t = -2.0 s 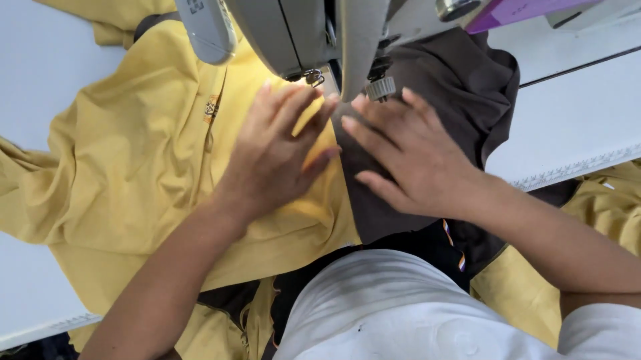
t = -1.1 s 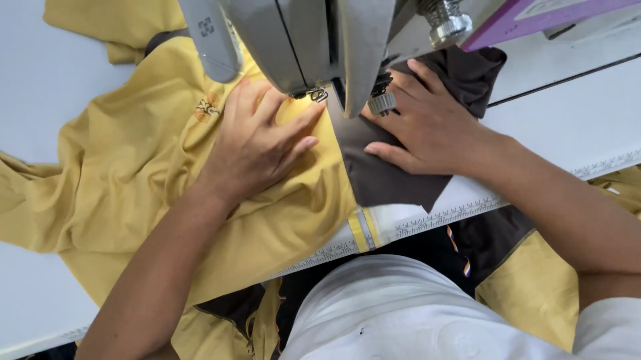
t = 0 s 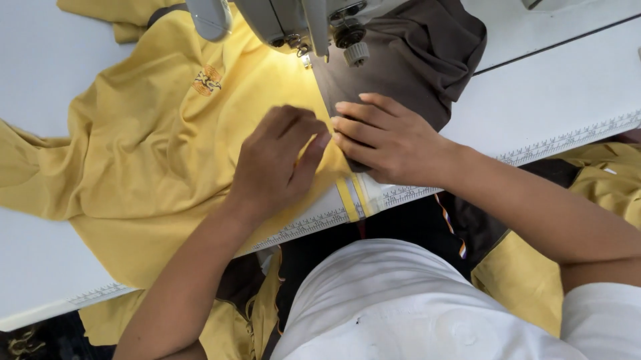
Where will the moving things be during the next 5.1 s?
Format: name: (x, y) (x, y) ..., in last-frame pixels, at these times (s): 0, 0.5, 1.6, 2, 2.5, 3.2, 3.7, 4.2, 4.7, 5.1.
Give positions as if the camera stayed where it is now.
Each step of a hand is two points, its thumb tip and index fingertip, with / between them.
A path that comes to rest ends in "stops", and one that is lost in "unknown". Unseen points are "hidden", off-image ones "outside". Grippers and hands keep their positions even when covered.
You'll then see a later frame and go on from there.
yellow and brown shirt: (225, 115) (224, 117) (211, 107) (213, 110) (195, 101) (168, 83) (150, 95) (155, 117) (216, 128) (261, 164)
left hand: (323, 137)/(326, 134) (329, 141)/(321, 99) (319, 124)/(316, 99) (315, 149)/(321, 121) (309, 128)/(313, 103) (296, 91)/(295, 74) (285, 65)/(276, 64) (270, 99)/(271, 72) (285, 176)/(291, 158) (267, 134)/(243, 90)
right hand: (349, 146)/(339, 143) (351, 137)/(334, 91) (349, 140)/(335, 100) (355, 155)/(335, 128) (348, 132)/(327, 98) (339, 92)/(335, 68) (342, 68)/(355, 54) (347, 55)/(347, 40) (347, 170)/(333, 153) (335, 185)/(313, 164)

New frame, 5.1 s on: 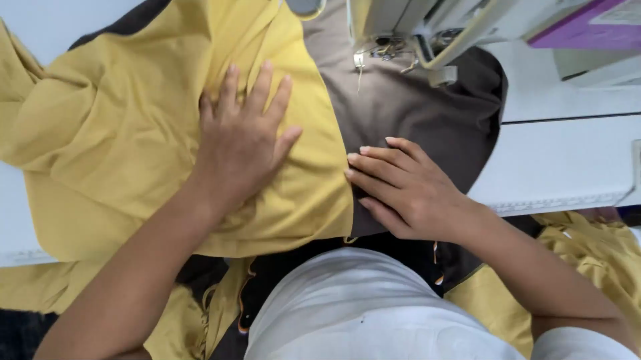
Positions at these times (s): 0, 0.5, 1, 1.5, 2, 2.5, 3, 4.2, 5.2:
yellow and brown shirt: (290, 150) (274, 140) (274, 138) (276, 139) (275, 137) (275, 134) (273, 144) (288, 152) (189, 110)
left hand: (301, 121)/(290, 69) (284, 24)/(269, 15) outside/(249, 25) (293, 42)/(292, 3) (277, 15)/(269, 6) (283, 27)/outside (256, 23)/(247, 16) (263, 145)/(268, 122) (188, 98)/(145, 52)
right hand: (363, 191)/(347, 164) (333, 150)/(316, 125) (334, 152)/(318, 128) (333, 153)/(318, 128) (332, 157)/(317, 128) (331, 153)/(317, 126) (335, 159)/(321, 136) (325, 200)/(314, 164) (389, 160)/(392, 118)

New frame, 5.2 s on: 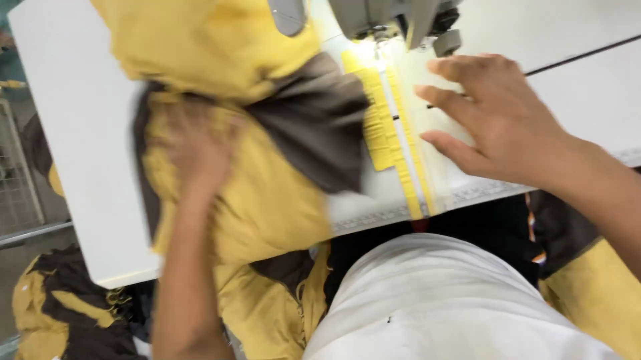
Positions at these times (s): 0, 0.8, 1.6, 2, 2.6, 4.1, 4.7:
yellow and brown shirt: (245, 135) (179, 155) stops
left hand: (241, 126)/(206, 99) (362, 56)/(348, 51) (344, 54)/(345, 35) (340, 56)/(344, 53) (353, 62)/(357, 62) (349, 67)/(340, 67) (345, 42)/(335, 49)
right hand: (426, 135)/(420, 91) (412, 68)/(424, 58) (413, 67)/(431, 64) (415, 65)/(419, 57) (392, 115)/(386, 111) (397, 110)/(378, 80) (405, 73)/(393, 64)

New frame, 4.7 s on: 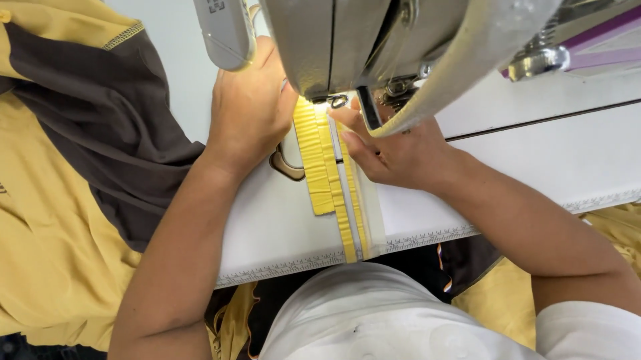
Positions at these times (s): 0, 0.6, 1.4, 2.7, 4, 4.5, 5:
left hand: (288, 79)/(276, 86) (290, 91)/(299, 68) (292, 92)/(282, 89) (325, 146)/(313, 103) (312, 144)/(312, 111) (315, 145)/(311, 110) (308, 146)/(304, 112)
right hand: (350, 130)/(338, 116) (346, 135)/(327, 110) (335, 145)/(321, 119) (346, 130)/(341, 85) (363, 122)/(346, 83) (362, 133)/(355, 103) outside

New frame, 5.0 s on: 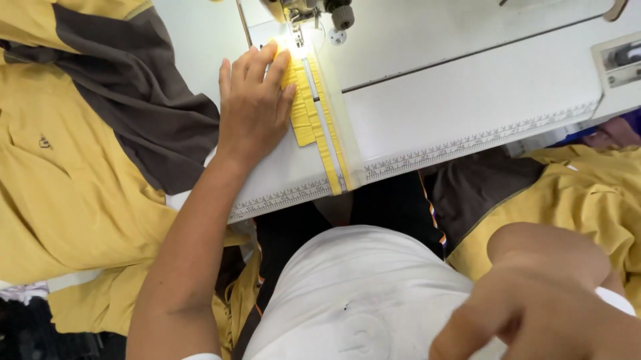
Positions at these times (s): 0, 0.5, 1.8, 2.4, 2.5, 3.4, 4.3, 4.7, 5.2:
yellow and brown shirt: (80, 130) (80, 130) (80, 130) (80, 130) (80, 130) (80, 130) (80, 130) (80, 130) (117, 150)
left hand: (292, 87)/(285, 54) (281, 43)/(272, 50) (246, 38)/(244, 45) (273, 40)/(259, 42) (269, 38)/(262, 38) (313, 119)/(301, 88) (332, 169)/(342, 137) (326, 181)/(339, 144) (298, 213)/(263, 166)
right hand: (426, 289)/(401, 281) (428, 269)/(386, 255) (340, 69)/(333, 58) (336, 73)/(320, 54) (336, 72)/(319, 53) (365, 225)/(359, 227) (389, 193)/(375, 177) (366, 153)/(360, 130) (318, 176)/(305, 151)

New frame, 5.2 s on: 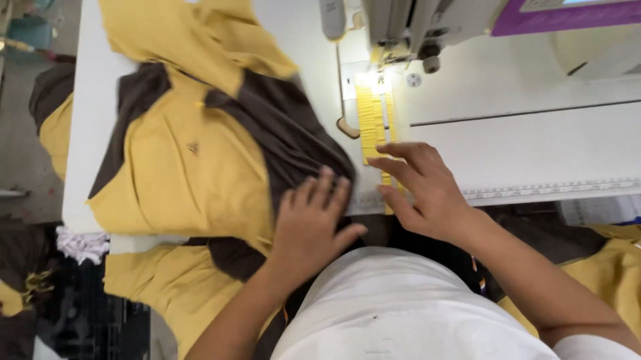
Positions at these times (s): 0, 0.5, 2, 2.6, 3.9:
yellow and brown shirt: (215, 140) (275, 151) (298, 180) (292, 169) (290, 168)
left hand: (353, 218)/(330, 172) (225, 161)/(202, 146) (210, 127)/(185, 105) (199, 109)/(179, 97) (354, 201)/(352, 177)
right hand: (382, 184)/(374, 161) (408, 174)/(403, 171) (352, 168)/(335, 135) (348, 142)/(331, 112) (356, 171)/(333, 119)

